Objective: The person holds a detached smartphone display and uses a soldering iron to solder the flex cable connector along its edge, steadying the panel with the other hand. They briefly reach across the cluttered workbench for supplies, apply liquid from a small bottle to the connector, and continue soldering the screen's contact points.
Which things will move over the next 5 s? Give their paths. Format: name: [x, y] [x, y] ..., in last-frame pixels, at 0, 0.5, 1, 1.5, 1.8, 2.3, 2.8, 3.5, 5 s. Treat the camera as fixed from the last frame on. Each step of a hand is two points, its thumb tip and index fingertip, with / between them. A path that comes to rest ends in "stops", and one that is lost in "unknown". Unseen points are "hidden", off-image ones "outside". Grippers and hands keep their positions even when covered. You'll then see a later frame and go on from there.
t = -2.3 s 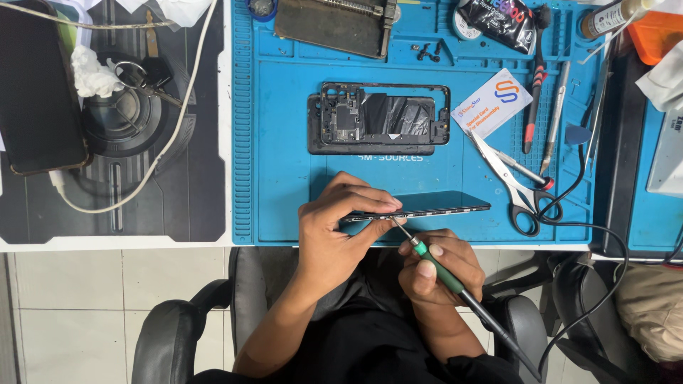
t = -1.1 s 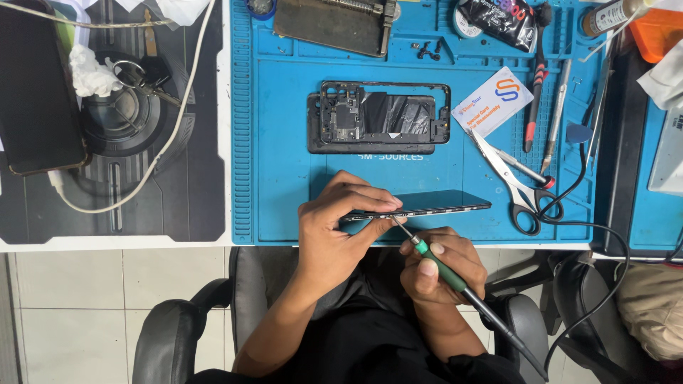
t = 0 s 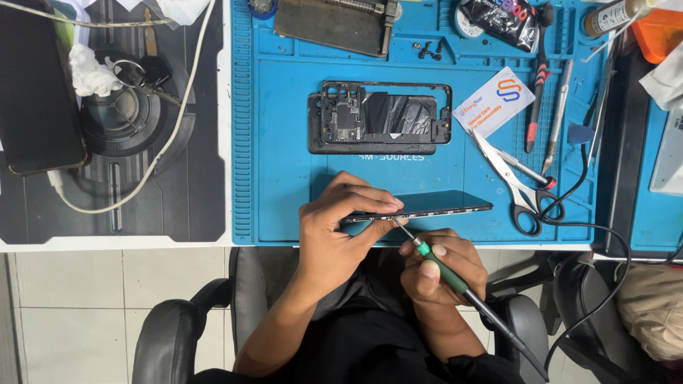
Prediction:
black smartphone display panel: [418, 206] [418, 206] [418, 206] [417, 205] [419, 206] [419, 206] [394, 205] [358, 205] [339, 196]
green-handled soldering iron: [456, 282] [456, 283] [457, 280] [458, 279] [461, 281] [459, 281] [455, 283] [464, 269] [422, 285]
right hand: [430, 260]/[445, 246] [430, 260]/[444, 247] [431, 259]/[443, 245] [431, 259]/[444, 244] [433, 261]/[448, 247] [433, 261]/[446, 247] [430, 261]/[443, 249] [435, 265]/[455, 244] [388, 264]/[405, 252]

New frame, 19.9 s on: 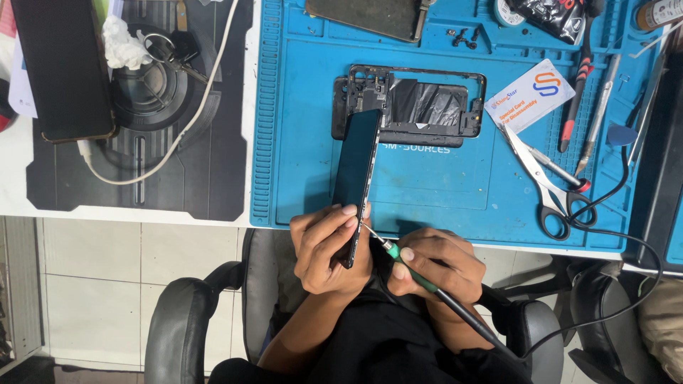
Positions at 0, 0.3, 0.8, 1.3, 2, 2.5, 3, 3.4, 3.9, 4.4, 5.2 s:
green-handled soldering iron: [431, 287] [430, 286] [439, 277] [431, 283] [425, 288] [420, 291] [416, 292] [416, 292] [418, 293] [425, 292] [438, 281]
right hand: [389, 265]/[407, 251] [389, 261]/[407, 250] [397, 252]/[415, 246] [390, 256]/[408, 249] [386, 259]/[403, 252] [380, 266]/[399, 255] [376, 269]/[396, 258] [376, 267]/[394, 258] [377, 271]/[397, 261] [381, 271]/[401, 259] [394, 254]/[410, 249]

